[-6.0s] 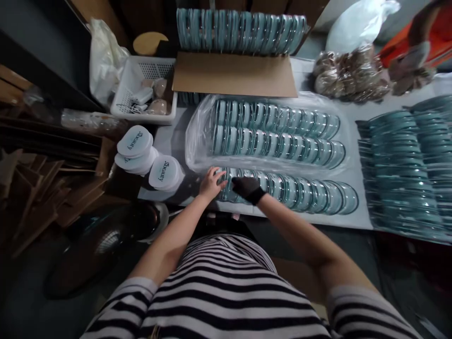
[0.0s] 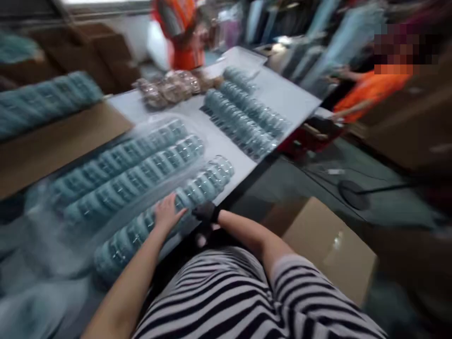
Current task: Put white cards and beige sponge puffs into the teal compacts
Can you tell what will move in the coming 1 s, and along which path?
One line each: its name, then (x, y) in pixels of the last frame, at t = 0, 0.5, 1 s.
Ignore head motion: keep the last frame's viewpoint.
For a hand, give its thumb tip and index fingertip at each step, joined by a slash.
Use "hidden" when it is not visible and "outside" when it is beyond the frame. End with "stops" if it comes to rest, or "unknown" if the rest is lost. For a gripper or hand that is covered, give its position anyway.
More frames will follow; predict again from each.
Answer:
left hand: (182, 210)/(175, 196) (192, 200)/(183, 187) (193, 197)/(186, 186)

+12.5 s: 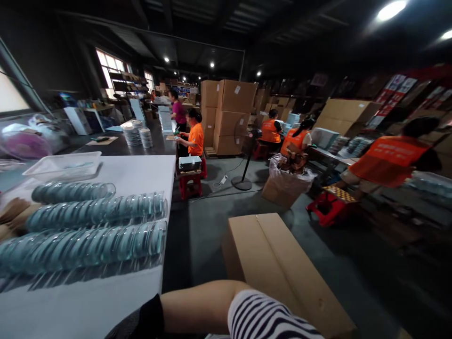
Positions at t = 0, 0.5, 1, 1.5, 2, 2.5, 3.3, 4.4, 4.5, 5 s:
white oval printed card: hidden hidden hidden (131, 309) outside outside hidden hidden hidden hidden

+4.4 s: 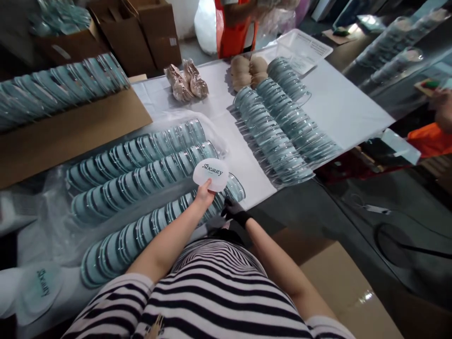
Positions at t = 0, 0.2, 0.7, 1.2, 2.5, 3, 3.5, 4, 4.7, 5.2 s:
bunch of white oval printed cards: (211, 174) (211, 174) (201, 185) (197, 180) hidden hidden (189, 195) (179, 184) (182, 188) (183, 187)
white oval printed card: hidden hidden (216, 184) (212, 204) hidden hidden hidden hidden hidden hidden
white oval printed card: hidden hidden hidden hidden hidden hidden (215, 200) (209, 225) (202, 212) hidden
left hand: (211, 179)/(207, 172) (212, 178)/(208, 171) (210, 190)/(208, 185) (196, 184)/(193, 179) unknown
right hand: (223, 205)/(222, 204) (225, 200)/(224, 202) (232, 192)/(228, 187) (214, 210)/(216, 207) unknown

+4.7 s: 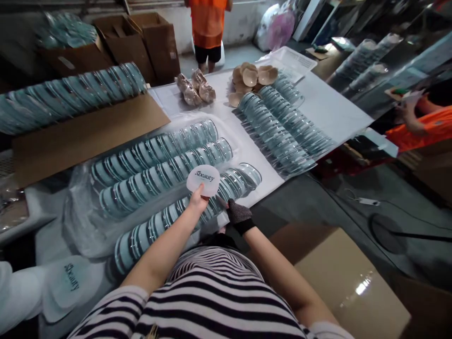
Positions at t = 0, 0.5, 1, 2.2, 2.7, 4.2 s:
bunch of white oval printed cards: (203, 180) (203, 180) (204, 180) (191, 185) (190, 185) (177, 193)
left hand: (203, 184)/(202, 179) (203, 184)/(201, 179) (204, 184)/(201, 179) (192, 188)/(187, 183) (192, 187)/(188, 182) (177, 195)/(174, 191)
right hand: (226, 205)/(227, 204) (221, 200)/(222, 198) (218, 205)/(217, 204) (215, 213)/(218, 212) (210, 215)/(211, 217) (198, 217)/(200, 217)

